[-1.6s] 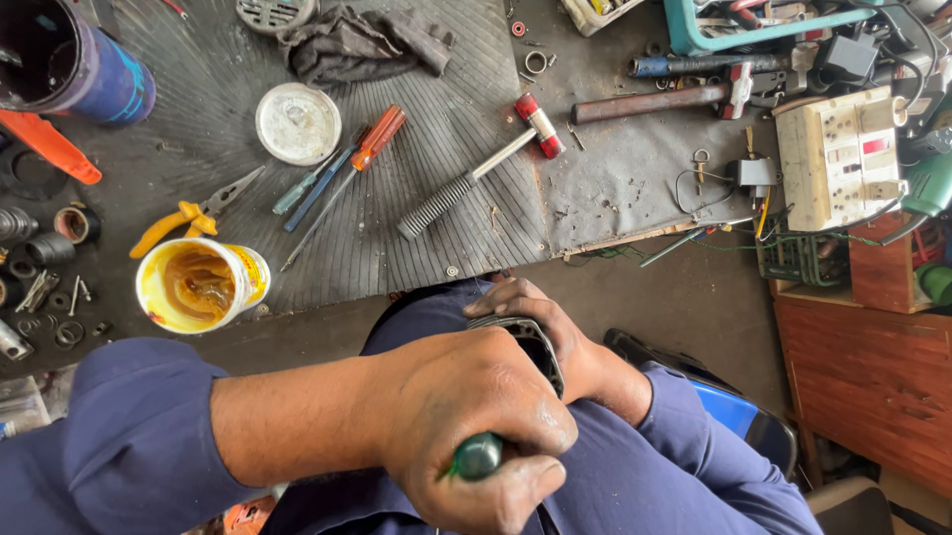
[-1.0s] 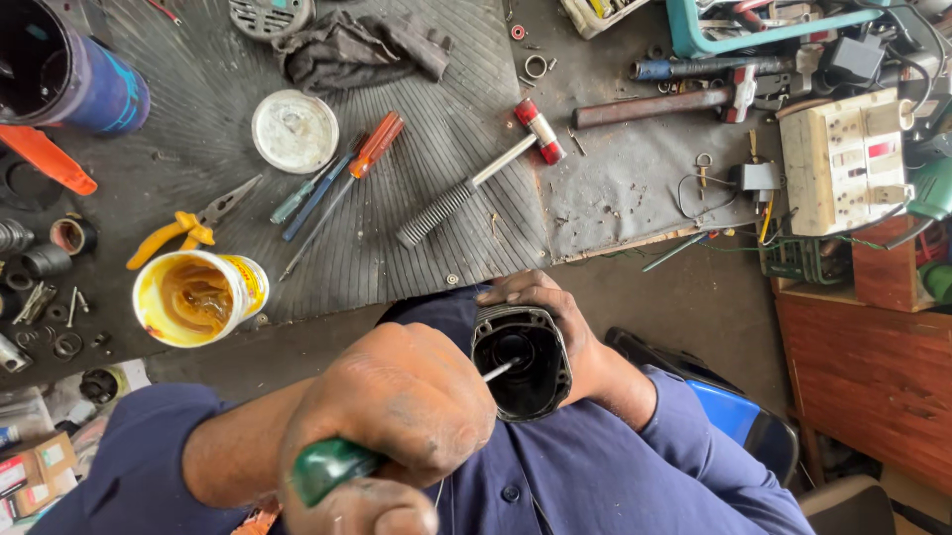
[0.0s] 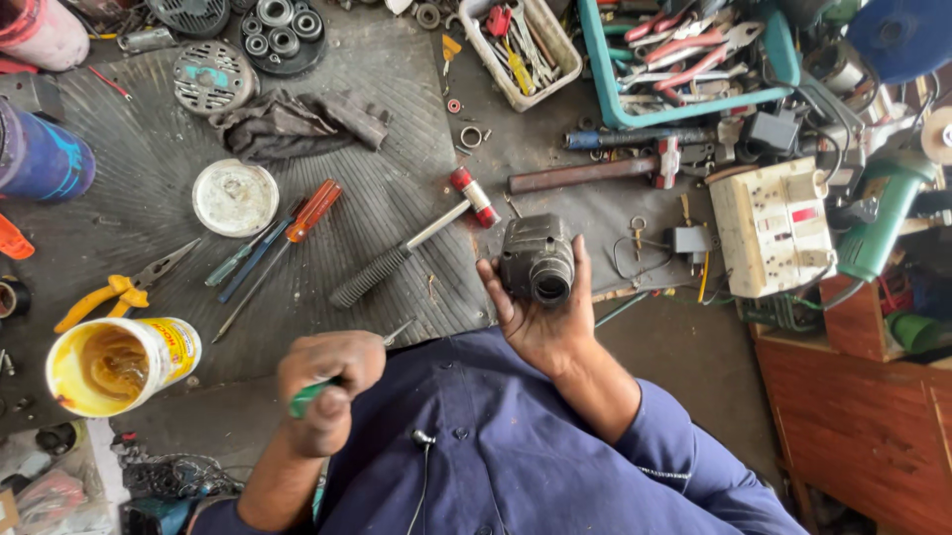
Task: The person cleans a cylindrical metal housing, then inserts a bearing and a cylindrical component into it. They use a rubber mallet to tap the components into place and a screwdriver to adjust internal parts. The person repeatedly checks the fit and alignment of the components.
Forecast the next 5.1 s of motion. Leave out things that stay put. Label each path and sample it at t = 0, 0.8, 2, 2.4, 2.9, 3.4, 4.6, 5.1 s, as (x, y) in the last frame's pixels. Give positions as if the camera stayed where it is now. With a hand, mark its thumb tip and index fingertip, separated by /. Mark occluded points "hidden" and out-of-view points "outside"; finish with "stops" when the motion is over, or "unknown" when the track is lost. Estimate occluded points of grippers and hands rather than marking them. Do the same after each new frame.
dark cylindrical metal housing: (535, 259) (580, 208) (549, 314) (547, 315) (560, 288) (560, 261) (632, 281) (527, 309)
green-handled screwdriver: (350, 370) (443, 374) (351, 180) stops
cylindrical steel needle bearing: hidden hidden hidden hidden hidden hidden (557, 258) (454, 229)
left hand: (334, 393)/(335, 394) (502, 382)/(454, 356) (529, 369)/(501, 281) (535, 380)/(503, 287) (544, 353)/(512, 264) (480, 296)/(475, 267) (541, 268)/(547, 266) (457, 257)/(446, 239)
right hand: (585, 236)/(507, 251) (558, 241)/(627, 200) (543, 368)/(651, 277) (548, 376)/(652, 266) (564, 327)/(584, 222) (534, 287)/(566, 233) (663, 259)/(601, 270) (559, 262)/(489, 296)

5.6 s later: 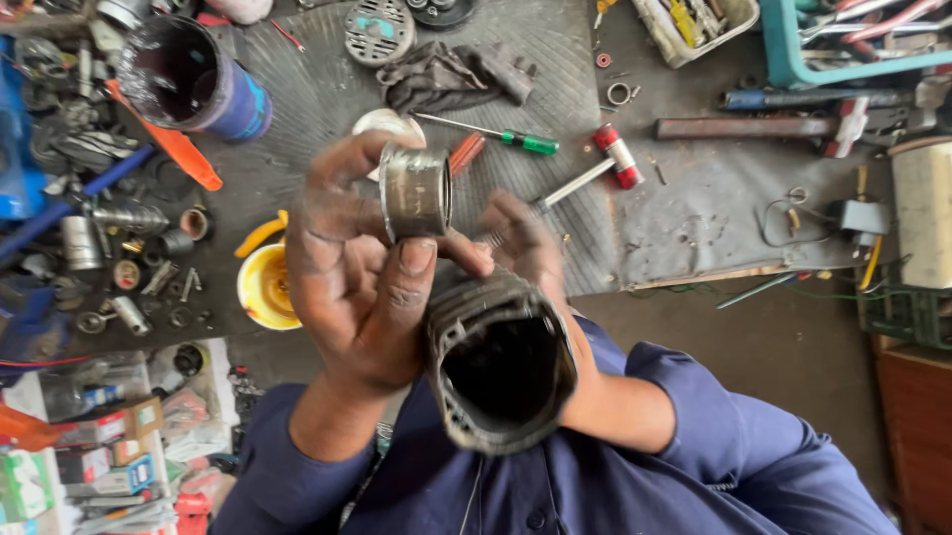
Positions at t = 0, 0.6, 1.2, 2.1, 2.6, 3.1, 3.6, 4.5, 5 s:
dark cylindrical metal housing: (498, 361) (441, 404) (516, 291) (520, 267) (525, 276) (535, 247) (533, 246) (533, 245) (528, 234)
cylindrical steel needle bearing: (415, 193) (226, 361) (439, 221) (459, 242) (436, 272) (435, 280) (436, 280) (447, 280) (499, 270)
left hand: (419, 247)/(400, 206) (273, 419)/(205, 360) (456, 250)/(432, 246) (487, 258)/(450, 251) (470, 289)/(420, 279) (467, 297)/(419, 283) (468, 298)/(421, 284) (474, 292)/(437, 285) (521, 296)/(483, 287)
right hand: (493, 313)/(453, 258) (396, 400)/(403, 307) (481, 354)/(478, 226) (528, 342)/(481, 208) (531, 345)/(495, 210) (511, 314)/(501, 189) (511, 313)/(501, 186) (505, 310)/(500, 184) (508, 306)/(501, 178)

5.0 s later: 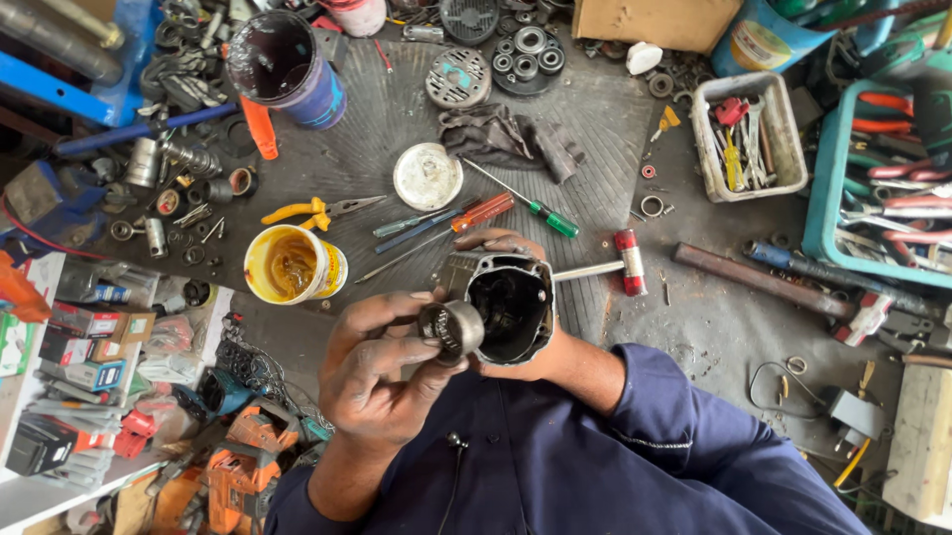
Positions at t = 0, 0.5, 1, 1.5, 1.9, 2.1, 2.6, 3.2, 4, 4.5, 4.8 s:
dark cylindrical metal housing: (501, 305) (498, 293) (499, 298) (511, 291) (502, 305) (498, 309) (517, 300) (524, 298) (550, 279) (548, 273) (566, 269)
cylindrical steel needle bearing: (452, 328) (458, 330) (459, 340) (486, 334) (484, 335) (480, 339) (495, 313) hidden hidden hidden hidden
left hand: (462, 360)/(431, 338) (472, 354)/(412, 329) (474, 367)/(392, 335) (486, 362)/(473, 343) (468, 381)/(462, 367) (453, 393)/(448, 370) (444, 404)/(452, 365) (445, 403)/(454, 366) unknown
right hand: (461, 362)/(494, 246) (453, 353)/(493, 243) (452, 354)/(497, 243) (464, 318)/(518, 241) (467, 344)/(506, 253) (469, 355)/(500, 258) (479, 341)/(514, 252) (479, 325)/(527, 255) (526, 279)/(560, 244) (483, 315)/(523, 286) (526, 265)/(565, 233)

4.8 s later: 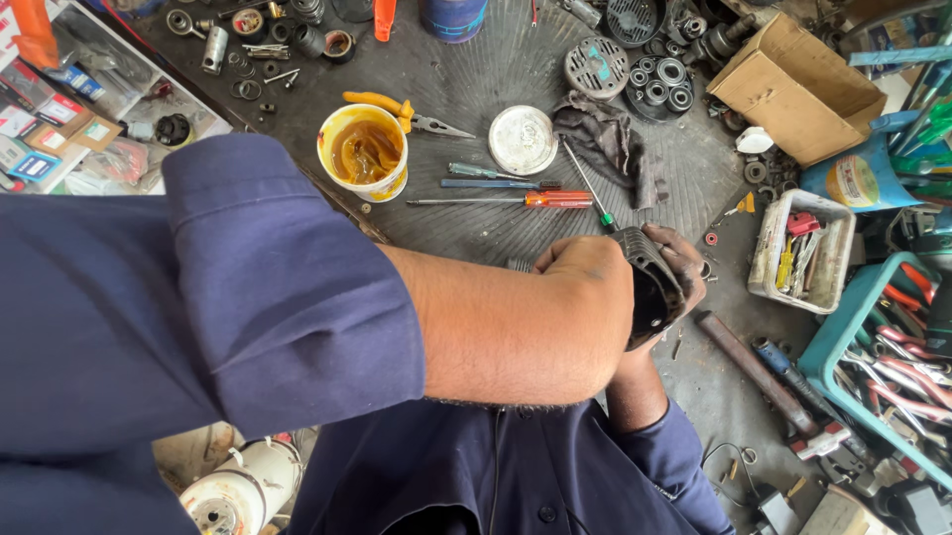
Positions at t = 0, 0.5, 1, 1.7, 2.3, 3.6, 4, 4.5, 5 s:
dark cylindrical metal housing: (649, 285) (653, 279) (668, 276) (677, 278) (685, 281) (702, 302) (688, 301) (648, 298) (666, 298)
right hand: (609, 265)/(669, 253) (612, 261)/(679, 252) (578, 277)/(661, 262) (591, 276)/(702, 254) (638, 261)/(712, 260) (631, 272)/(724, 271) (609, 294)/(720, 269) (577, 306)/(680, 265) (637, 269)/(701, 266)

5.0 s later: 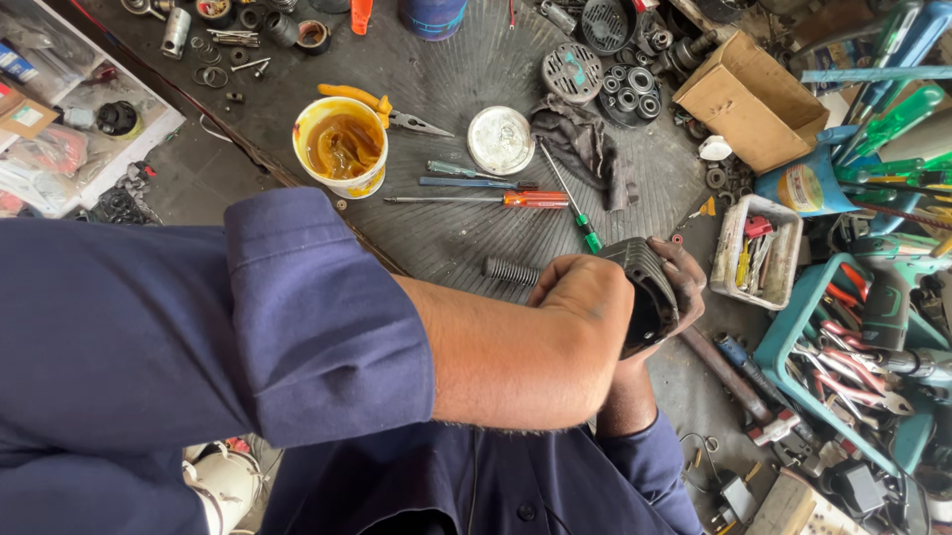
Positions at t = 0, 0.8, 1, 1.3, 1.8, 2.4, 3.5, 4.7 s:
dark cylindrical metal housing: (644, 294) (628, 318) (608, 316) (528, 295) (480, 324) (603, 383) (668, 397) hidden
red-tipped mallet with ribbed grip: (513, 272) (513, 272) (513, 272) (513, 272) (513, 272) (586, 289) (696, 391) (714, 406)
small sledgehammer with brown handle: (729, 379) (729, 379) (729, 379) (729, 379) (729, 379) (729, 379) (729, 379) (820, 447)
left hand: (523, 368)/(536, 334) (512, 271)/(620, 217) (453, 267)/(524, 202) (438, 287)/(489, 208) (418, 336)/(468, 283) (546, 305)/(580, 271) (631, 400)/(659, 390) (643, 419)/(689, 412)
right hand: (617, 266)/(677, 264) (562, 303)/(652, 275) (534, 315)/(645, 289) (463, 308)/(579, 279) (422, 339)/(521, 309) (535, 366)/(633, 381) (571, 385)/(648, 372) (834, 456)/(852, 451)

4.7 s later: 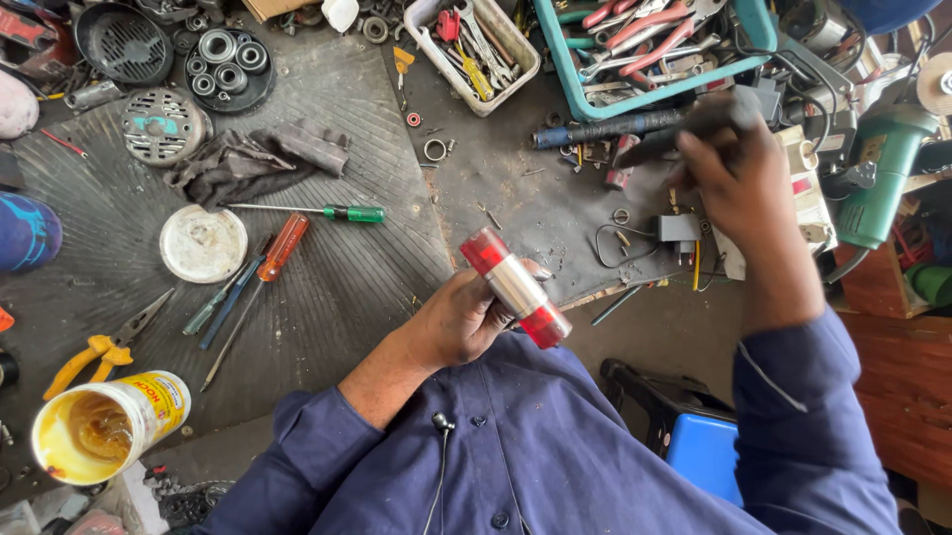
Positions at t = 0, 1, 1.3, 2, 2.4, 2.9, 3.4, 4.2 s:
dark cylindrical metal housing: hidden hidden hidden hidden hidden (507, 281) (510, 299) (532, 421)
red-tipped mallet with ribbed grip: (507, 291) (510, 291) (497, 282) (505, 286) (525, 296) (447, 257) (343, 190) (390, 276)
small sledgehammer with brown handle: (672, 140) (656, 259) (655, 261) (672, 238) (668, 231) (587, 230) stops
left hand: (524, 306)/(534, 273) (530, 310)/(535, 289) (527, 308)/(533, 290) (528, 317)/(534, 295) (526, 314)/(539, 294) (485, 273)/(485, 274) (362, 203)/(343, 190) (463, 363)/(462, 299)
right hand: (682, 140)/(693, 116) (680, 271)/(689, 230) (656, 258)/(659, 218) (659, 223)/(675, 195) (662, 222)/(667, 186) (555, 262)/(563, 217) (505, 340)/(512, 254) (531, 456)/(538, 343)

